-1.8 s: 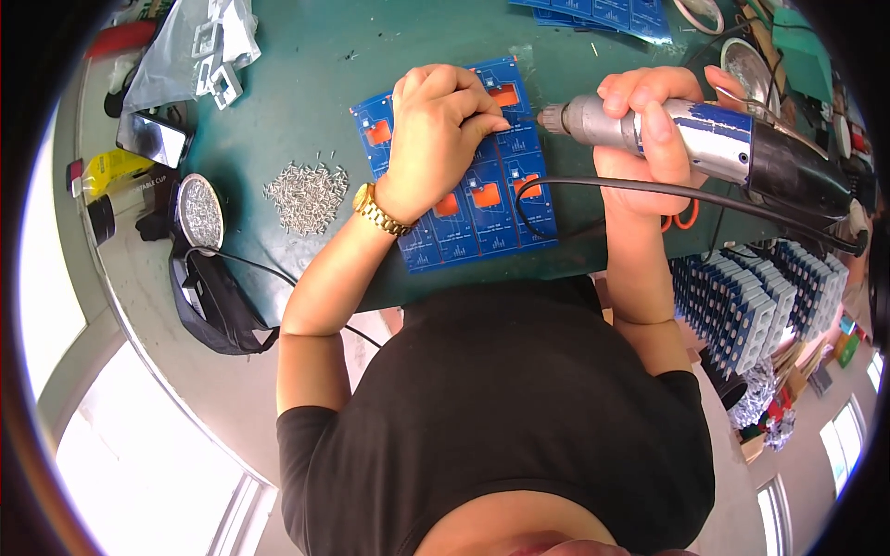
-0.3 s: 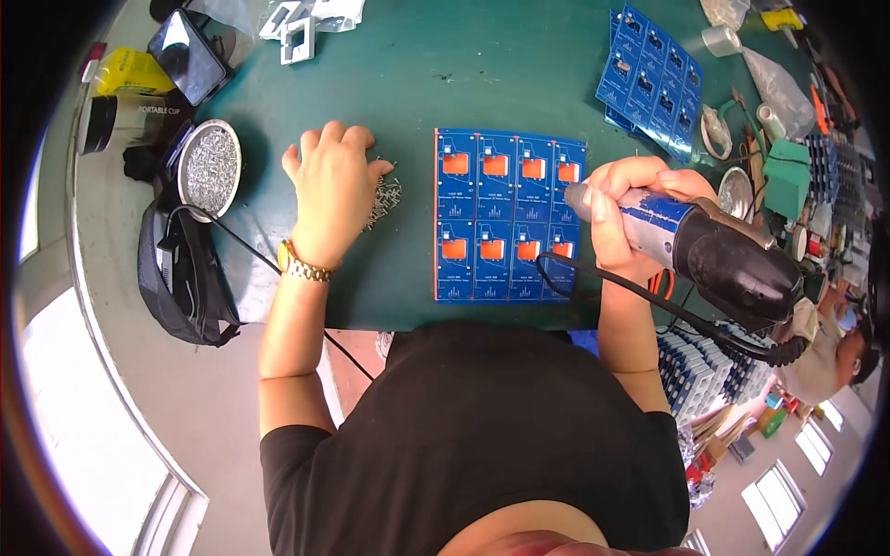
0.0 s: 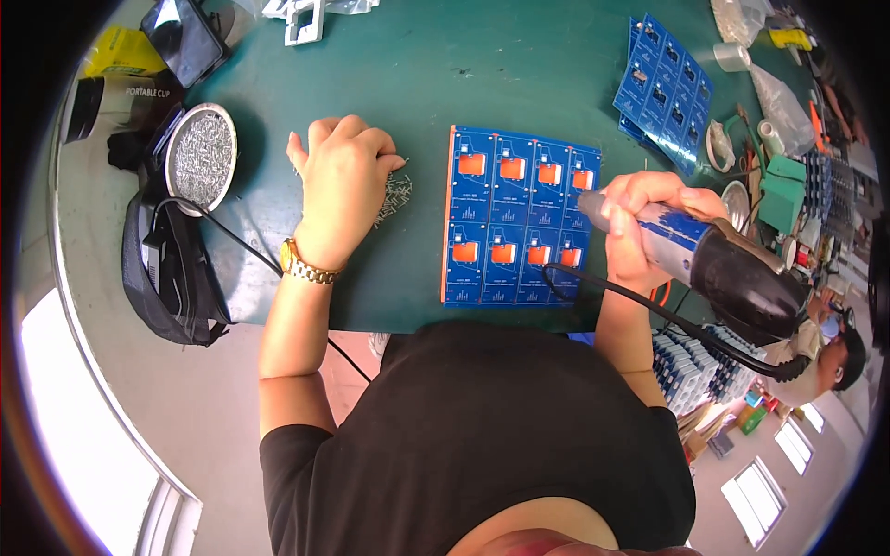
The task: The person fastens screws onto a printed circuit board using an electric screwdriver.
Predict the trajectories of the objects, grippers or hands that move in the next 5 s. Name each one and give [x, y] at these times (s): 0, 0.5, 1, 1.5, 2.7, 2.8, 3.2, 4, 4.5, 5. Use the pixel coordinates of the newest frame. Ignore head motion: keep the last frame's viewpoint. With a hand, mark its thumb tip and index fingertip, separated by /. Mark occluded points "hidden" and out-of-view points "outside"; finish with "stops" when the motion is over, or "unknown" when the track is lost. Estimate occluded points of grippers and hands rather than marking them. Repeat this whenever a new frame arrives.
blue and silver electric screwdriver: [684, 247] [727, 257] [732, 294] [724, 293] [706, 232] [698, 224] [705, 240] [722, 340] [685, 323] [672, 321]
left hand: [393, 157]/[384, 155] [433, 132]/[431, 128] [583, 188]/[582, 182] [579, 201]/[581, 192] [463, 168]/[459, 146] [409, 169]/[399, 153] [388, 174]/[380, 169] [408, 175]/[407, 169] [515, 221]/[521, 217] [512, 221]/[514, 214]
right hand: [608, 212]/[694, 192] [680, 232]/[740, 209] [703, 271]/[750, 253] [693, 275]/[742, 255] [641, 202]/[705, 190] [632, 198]/[698, 185] [638, 219]/[700, 202] [688, 328]/[754, 301] [628, 296]/[708, 267] [611, 296]/[693, 270]

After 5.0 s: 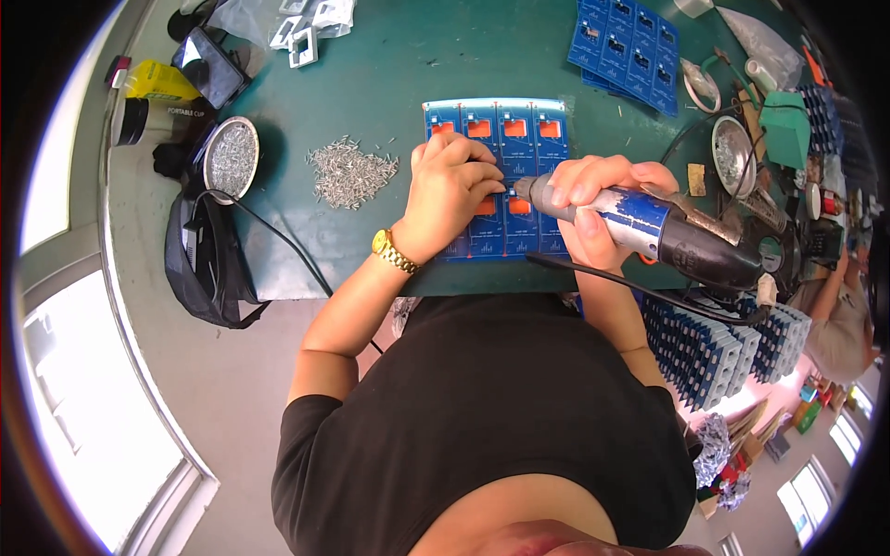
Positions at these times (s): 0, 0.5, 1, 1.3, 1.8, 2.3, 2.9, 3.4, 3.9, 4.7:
blue and silver electric screwdriver: [642, 224] [607, 220] [597, 185] [568, 190] [583, 182] [591, 229] [589, 208] [566, 200] [518, 181] [642, 230]
left hand: [493, 184]/[493, 177] [479, 180]/[479, 170] [397, 140]/[391, 133] [409, 144]/[403, 131] [459, 175]/[460, 169] [470, 189]/[474, 182] [465, 188]/[468, 184] [464, 193]/[463, 182] [386, 157]/[378, 148] [374, 155]/[370, 149]
right hand: [570, 211]/[644, 161] [536, 202]/[612, 149] [518, 169]/[580, 105] [499, 185]/[547, 129] [523, 181]/[583, 114] [531, 229]/[587, 178] [536, 219]/[602, 148] [501, 209]/[551, 132] [456, 197]/[487, 124] [556, 212]/[652, 166]

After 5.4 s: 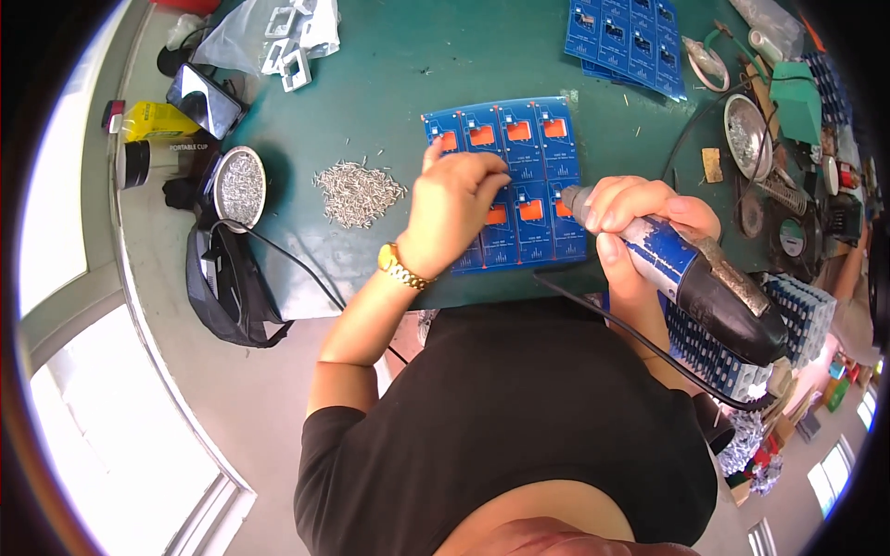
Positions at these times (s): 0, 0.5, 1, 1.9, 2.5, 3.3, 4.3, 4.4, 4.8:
blue and silver electric screwdriver: [670, 261] [674, 229] [672, 228] [662, 243] [636, 227] [580, 225] [707, 244] [708, 243] [693, 241]
left hand: [498, 177]/[495, 170] [507, 186]/[509, 181] [507, 188]/[508, 183] [507, 194]/[507, 183] [499, 191]/[499, 183] [389, 166]/[385, 164] [539, 191]/[538, 181] [539, 190]/[537, 180] [537, 186]/[530, 177]
right hand: [596, 228]/[676, 197] [593, 220]/[666, 162] [595, 222]/[668, 164] [585, 223]/[661, 181] [546, 207]/[616, 158] [523, 217]/[574, 159] [649, 225]/[733, 186] [644, 225]/[727, 185] [627, 217]/[709, 183]

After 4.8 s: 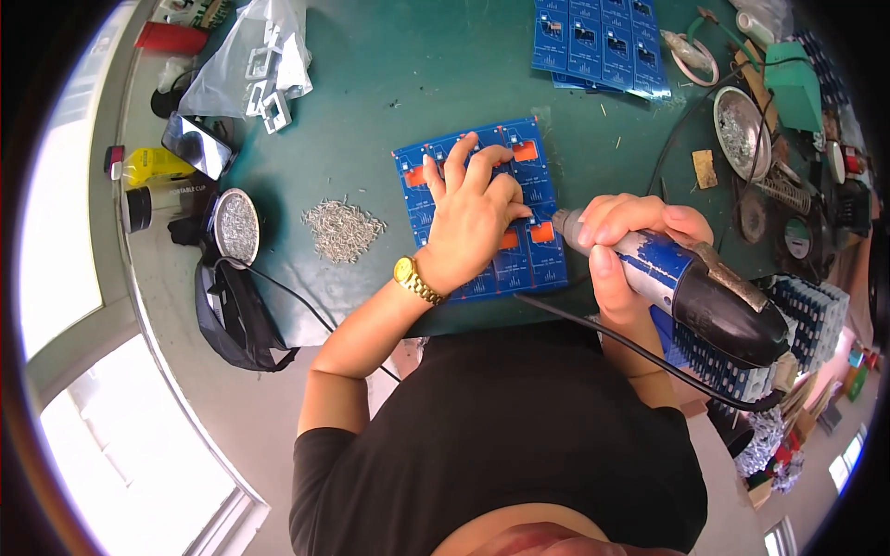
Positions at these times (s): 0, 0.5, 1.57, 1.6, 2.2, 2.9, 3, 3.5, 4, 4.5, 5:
blue and silver electric screwdriver: [663, 271] hidden [657, 281] [656, 281] [662, 282] [602, 246] [578, 234] [574, 280] [562, 332] [678, 352] [698, 344]
left hand: [517, 210]/[508, 202] [519, 213]/[505, 206] [516, 208]/[505, 202] [517, 210]/[506, 204] [511, 221]/[513, 209] [384, 185]/[374, 172] [358, 194]/[347, 187] [508, 275]/[519, 233] [508, 250]/[522, 227] [504, 231]/[502, 220] [508, 209]/[511, 202]

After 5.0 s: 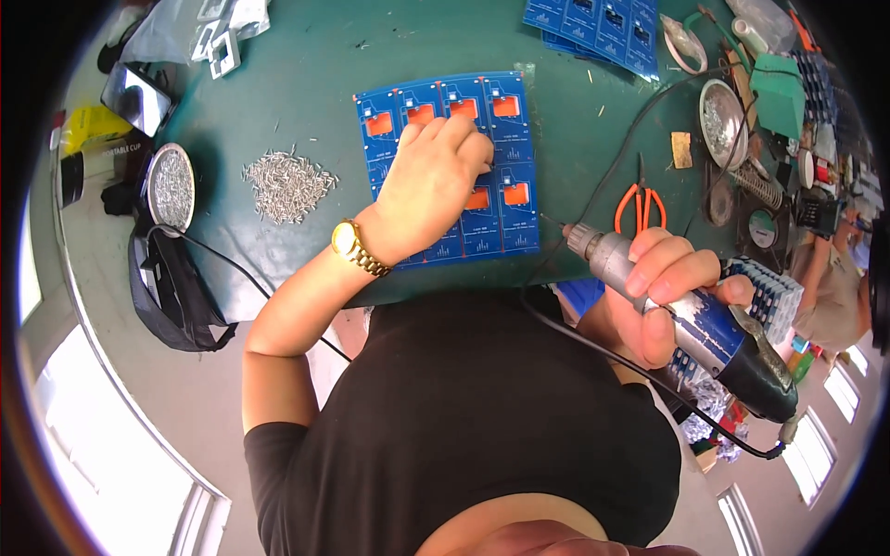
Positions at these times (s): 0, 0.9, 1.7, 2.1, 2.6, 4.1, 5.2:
blue and silver electric screwdriver: [698, 322] [691, 286] [639, 254] [605, 214] [583, 219] [679, 314] [668, 298]
left hand: [476, 166]/[481, 159] [475, 172]/[481, 168] [477, 176]/[480, 169] [328, 139]/[323, 129] [323, 146]/[317, 144] [489, 165]/[490, 156] [494, 173]/[489, 161]
right hand: [651, 322]/[753, 284] [635, 279]/[732, 234] [563, 229]/[667, 196] [507, 215]/[632, 137] [503, 212]/[591, 149] [613, 289]/[718, 279] [589, 273]/[696, 250]

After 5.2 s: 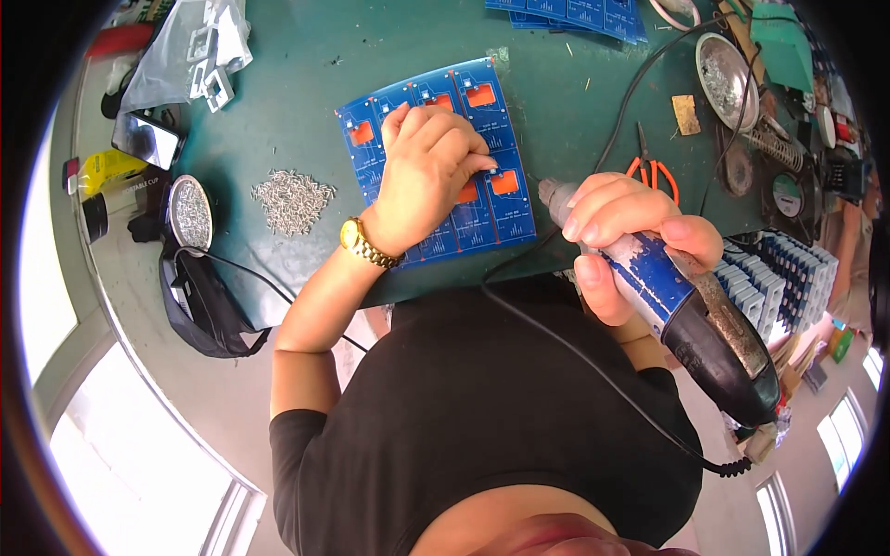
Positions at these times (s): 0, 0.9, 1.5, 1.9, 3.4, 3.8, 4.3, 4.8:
blue and silver electric screwdriver: [654, 284] [665, 243] [653, 212] [644, 231] [619, 211] [688, 261] [686, 246] [684, 239]
left hand: [485, 165]/[476, 153] [486, 165]/[480, 157] [479, 167]/[484, 159] [484, 172]/[487, 160] [291, 150]/[282, 152] [396, 130]/[395, 122] [514, 150]/[512, 142] [513, 158]/[508, 147]
right hand: [569, 260]/[674, 225] [596, 217]/[699, 174] [602, 200]/[690, 140] [595, 227]/[688, 168] [555, 186]/[664, 134] [641, 239]/[749, 194] [629, 217]/[727, 182] [633, 218]/[729, 176]

